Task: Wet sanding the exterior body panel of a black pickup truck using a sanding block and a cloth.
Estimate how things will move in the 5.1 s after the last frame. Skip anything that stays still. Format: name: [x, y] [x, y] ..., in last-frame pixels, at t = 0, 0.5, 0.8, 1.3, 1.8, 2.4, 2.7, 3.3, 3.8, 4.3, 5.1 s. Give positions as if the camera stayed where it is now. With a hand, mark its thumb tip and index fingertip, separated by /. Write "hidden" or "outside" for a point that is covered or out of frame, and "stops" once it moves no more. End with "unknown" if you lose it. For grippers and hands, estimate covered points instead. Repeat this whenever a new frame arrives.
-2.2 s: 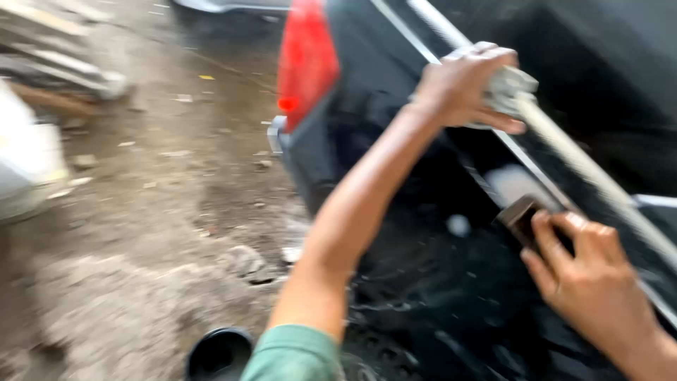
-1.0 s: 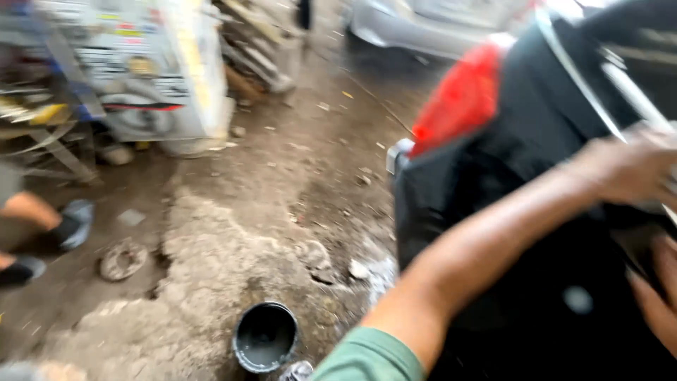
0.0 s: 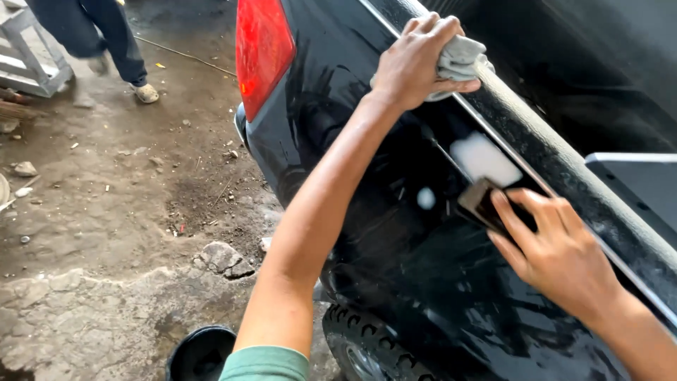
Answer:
light grey cloth: [459, 60] [446, 34] [459, 45] [458, 48] [457, 75] [453, 70] [449, 69] [444, 69] [442, 69] [484, 97] [587, 143]
brown rectangular sanding block: [496, 208] [483, 179] [500, 189] [516, 205] [507, 222] [444, 144] [455, 165] [455, 212] [441, 143] [533, 227] [523, 222]
black sandpaper sheet: [473, 216] hidden hidden hidden hidden [426, 154] [431, 179] [439, 222] [471, 227] [509, 233] [504, 231]
left hand: [480, 89]/[456, 35] [466, 69]/outside [476, 79]/[461, 7] [478, 81]/[459, 12] [476, 101]/[454, 50] [474, 96]/[448, 46] [470, 97]/[446, 47] [467, 94]/[441, 40] [464, 92]/[438, 40] [471, 108]/[489, 80] [553, 147]/[574, 135]
right hand: [491, 231]/[496, 189] [481, 200]/[489, 169] [500, 208]/[502, 187] [507, 231]/[519, 196] [500, 245]/[513, 202] [449, 188]/[458, 147] [452, 196]/[459, 155] [460, 234]/[461, 193] [441, 175]/[447, 133] [525, 260]/[539, 213] [520, 258]/[529, 213]

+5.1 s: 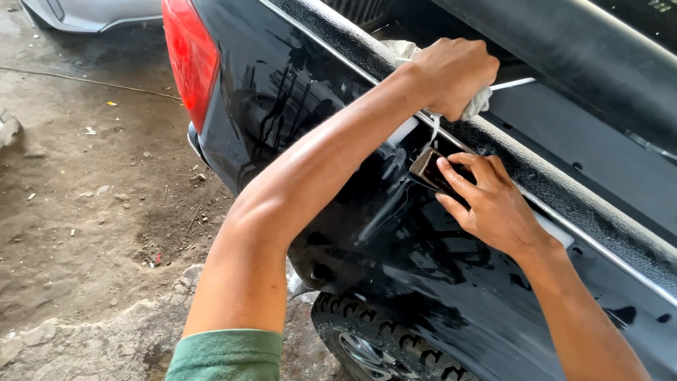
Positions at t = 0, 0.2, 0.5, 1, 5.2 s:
light grey cloth: [476, 102] [485, 100] [401, 49] [397, 54] [375, 45]
brown rectangular sanding block: [436, 173] [422, 160] [421, 170] [372, 128] [362, 118]
left hand: [453, 109]/[466, 97] [459, 95]/[475, 87] [413, 66]/[404, 38] [421, 79]/[394, 38] [385, 53]/[372, 33]
right hand: [439, 203]/[439, 164] [424, 187]/[422, 149] [420, 194]/[418, 158] [386, 160]/[381, 125] [373, 163]/[370, 125]

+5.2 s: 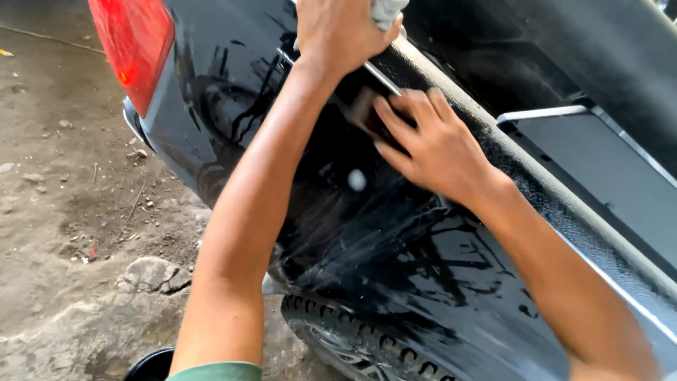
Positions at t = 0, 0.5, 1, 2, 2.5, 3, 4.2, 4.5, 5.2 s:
light grey cloth: [387, 13] hidden hidden [385, 10] [385, 11] [385, 13] [486, 86] [494, 76] outside
brown rectangular sanding block: [376, 116] [376, 126] [385, 175] [371, 118] [413, 163] [429, 183] [431, 155] [425, 128] [443, 133]
black sandpaper sheet: hidden hidden [370, 190] [357, 132] [384, 164] [412, 197] [413, 168] hidden hidden
right hand: [388, 172]/[388, 127] [386, 165]/[384, 121] [388, 186]/[381, 145] [379, 150]/[379, 105] [422, 198]/[424, 153] [428, 215]/[432, 173] [434, 188]/[442, 152] [420, 162]/[429, 129] [448, 170]/[455, 133]

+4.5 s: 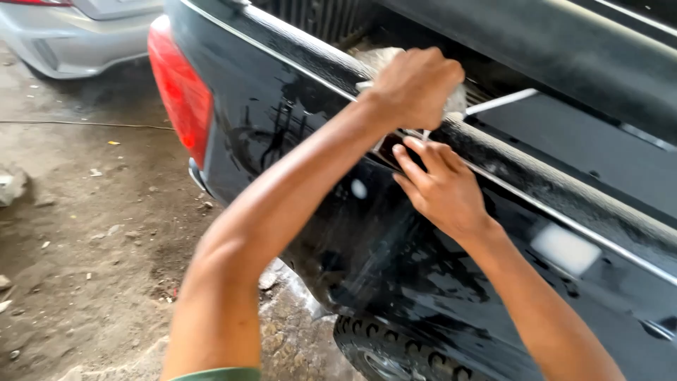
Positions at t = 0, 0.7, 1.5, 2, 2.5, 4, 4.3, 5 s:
light grey cloth: [454, 101] [358, 52] [347, 35] [364, 269] [355, 298] [345, 307] [359, 336] [359, 368]
brown rectangular sanding block: [397, 151] [416, 153] [368, 125] [372, 226] [371, 253] [429, 295] [407, 306] [439, 322]
black sandpaper sheet: hidden hidden hidden [359, 239] [355, 268] [354, 260] [359, 283] [392, 341]
left hand: [425, 101]/[437, 93] [379, 60]/[350, 42] [371, 42]/[342, 24] [371, 259]/[371, 228] [367, 277]/[369, 260] [344, 282]/[341, 267] [369, 307]/[365, 287] [380, 338]/[372, 340]
right hand: [398, 180]/[399, 151] [427, 185]/[425, 152] [374, 157]/[372, 123] [397, 243]/[385, 228] [386, 280]/[378, 253] [445, 299]/[432, 272] [403, 324]/[419, 285] [405, 325]/[414, 318]

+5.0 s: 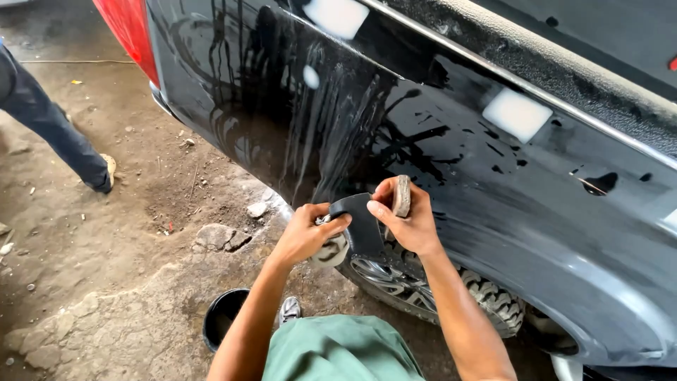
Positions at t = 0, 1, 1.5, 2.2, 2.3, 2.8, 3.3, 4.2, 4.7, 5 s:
light grey cloth: [331, 248] [336, 243] [338, 246] [340, 246] [340, 247] [342, 244] [348, 243] [350, 259] [352, 261] [358, 263]
brown rectangular sanding block: [402, 197] [406, 191] [412, 190] [415, 191] [415, 192] [418, 193] [428, 189] [437, 180] [417, 191] [396, 222]
black sandpaper sheet: [360, 221] [366, 217] [370, 221] [373, 224] [373, 225] [374, 225] [379, 223] [385, 218] [384, 224] [378, 236]
left hand: [348, 219]/[343, 226] [349, 206]/[347, 205] [350, 208]/[351, 208] [352, 208]/[353, 209] [350, 207]/[352, 210] [353, 206]/[354, 203] [358, 203]/[345, 220] [371, 224]/[362, 231] [364, 208]/[369, 206] [367, 212]/[377, 196]
right hand: [370, 204]/[379, 197] [375, 200]/[381, 183] [376, 200]/[384, 185] [377, 201]/[388, 185] [377, 202]/[389, 185] [380, 201]/[390, 186] [388, 195]/[402, 184] [398, 189]/[415, 176] [394, 214]/[424, 164] [391, 244]/[400, 195]

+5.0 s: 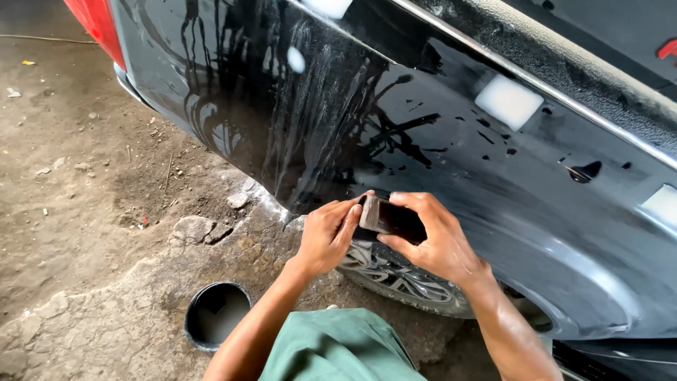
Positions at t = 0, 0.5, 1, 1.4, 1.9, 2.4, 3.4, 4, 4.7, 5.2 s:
light grey cloth: [349, 260] [362, 263] [368, 275] [368, 261] [325, 143] [206, 104] outside outside outside outside
brown rectangular sanding block: [389, 218] [390, 223] [396, 226] [393, 213] [370, 34] [360, 20] outside [352, 18] [351, 17] outside
black sandpaper sheet: [370, 233] [376, 241] [383, 247] [387, 233] [355, 52] [346, 40] outside [338, 38] [337, 35] [287, 11]
left hand: [359, 208]/[368, 191] [366, 214]/[383, 207] [382, 243]/[397, 220] [379, 225]/[387, 200] [336, 118]/[339, 97] [172, 65]/[201, 70] outside outside unknown
right hand: [383, 241]/[393, 191] [387, 246]/[395, 216] [391, 245]/[393, 229] [402, 236]/[398, 209] [382, 73]/[375, 24] [373, 61]/[360, 9] [316, 25]/outside [361, 49]/outside [349, 52]/outside [321, 38]/outside

